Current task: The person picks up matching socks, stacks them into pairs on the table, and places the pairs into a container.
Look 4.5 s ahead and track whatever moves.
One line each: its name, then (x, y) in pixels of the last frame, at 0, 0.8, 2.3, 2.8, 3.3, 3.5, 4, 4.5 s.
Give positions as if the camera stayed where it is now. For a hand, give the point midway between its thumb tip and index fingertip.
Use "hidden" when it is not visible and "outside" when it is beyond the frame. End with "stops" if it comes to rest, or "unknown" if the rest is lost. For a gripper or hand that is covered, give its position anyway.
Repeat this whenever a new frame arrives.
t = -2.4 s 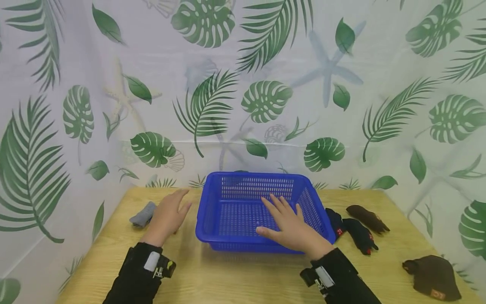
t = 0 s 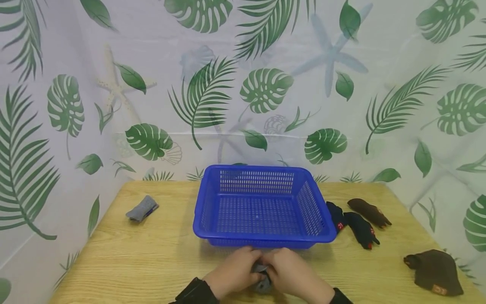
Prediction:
gray sock with blue logo: (262, 277) (273, 231) (249, 276) (257, 277) (263, 273) (264, 271) stops
left hand: (270, 262) (248, 223) outside outside (226, 296) (228, 292) (187, 218) (156, 205)
right hand: (272, 259) (290, 230) (249, 265) (255, 253) (313, 267) (308, 267) (298, 273) (296, 280)

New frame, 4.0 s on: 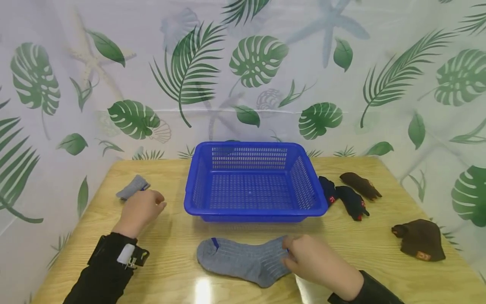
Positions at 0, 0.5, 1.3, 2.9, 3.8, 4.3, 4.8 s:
gray sock with blue logo: (133, 187) (138, 185) (140, 194) (247, 247) (269, 230) (256, 229) (252, 268)
left hand: (179, 199) (147, 188) (150, 184) (247, 254) (267, 214) (245, 200) (212, 257)
right hand: (288, 249) (286, 256) (282, 263) (271, 239) (266, 234) (285, 234) (299, 238)

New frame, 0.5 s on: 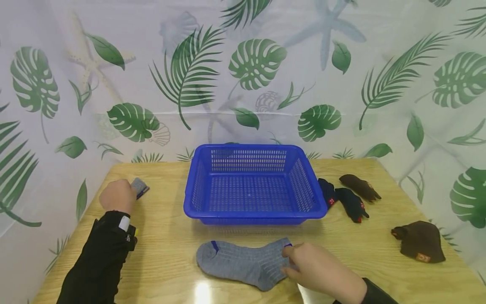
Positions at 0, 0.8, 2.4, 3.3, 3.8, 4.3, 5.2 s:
gray sock with blue logo: (137, 187) (139, 196) (247, 249) (269, 232) (256, 231) (252, 271) (254, 266)
left hand: (147, 190) (149, 187) (247, 257) (266, 216) (245, 202) (211, 260) (216, 242)
right hand: (286, 258) (282, 265) (270, 241) (265, 236) (285, 236) (299, 240) (309, 252)

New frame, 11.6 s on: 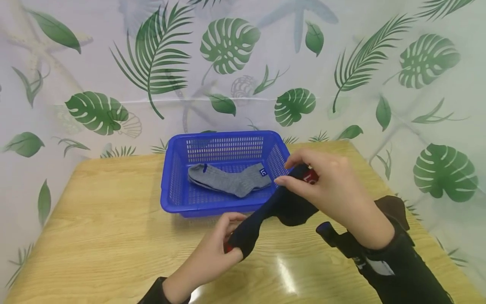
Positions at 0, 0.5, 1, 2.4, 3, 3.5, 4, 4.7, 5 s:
navy sock with red logo: (275, 207) (254, 238) stops
navy sock with red logo: (332, 182) (332, 182) (332, 182) (317, 192) (290, 174) (257, 193) (245, 230) (248, 225) (243, 223)
blue plastic basket: (229, 173) (229, 173) (229, 169) (230, 160) stops
left hand: (251, 228) (197, 216) (206, 216) (246, 249) (255, 213) (239, 201) (205, 216) (220, 218) (209, 211)
right hand: (287, 174) (287, 212) (274, 210) (325, 185) (314, 158) (292, 181) (303, 216) (292, 204) (288, 208)

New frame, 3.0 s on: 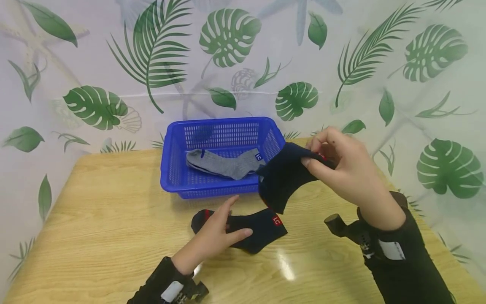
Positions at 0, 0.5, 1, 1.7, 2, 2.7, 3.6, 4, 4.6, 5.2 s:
navy sock with red logo: (251, 230) (251, 230) (251, 230) (251, 230) (251, 230) (240, 241) (235, 228) (231, 186) (232, 204) (231, 152)
navy sock with red logo: (287, 172) (255, 190) (243, 224) (246, 220) (241, 217) (240, 229) (238, 219) (233, 179) (234, 199) (231, 148)
left hand: (253, 208) (237, 197) (204, 210) (219, 212) (208, 206) (213, 217) (207, 206) (202, 174) (203, 183) (204, 135)
right hand: (312, 157) (289, 179) (300, 212) (290, 199) (286, 203) (282, 217) (281, 202) (278, 174) (281, 188) (269, 144)

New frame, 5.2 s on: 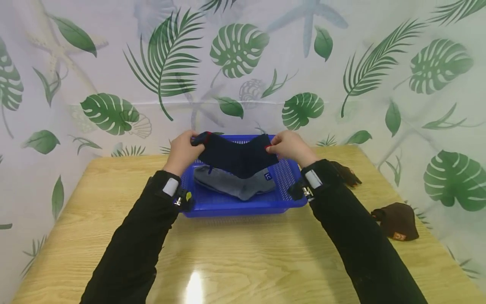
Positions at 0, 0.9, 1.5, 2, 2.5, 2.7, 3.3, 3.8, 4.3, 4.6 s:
navy sock with red logo: (238, 158) (239, 187) (235, 192) (238, 194) (238, 191) (237, 191) (237, 186) stops
navy sock with red logo: (238, 155) (239, 183) (234, 189) (237, 191) (238, 188) (237, 188) (237, 184) stops
brown sock: (347, 175) (347, 175) (347, 175) (347, 175) (347, 175) (347, 175) (347, 175) (340, 171) (332, 169) (334, 159)
left hand: (212, 141) (215, 171) (237, 187) (242, 189) (231, 179) (232, 179) (223, 191) (223, 216) (220, 225) (219, 226)
right hand: (275, 152) (276, 177) (247, 187) (248, 191) (266, 182) (264, 182) unknown

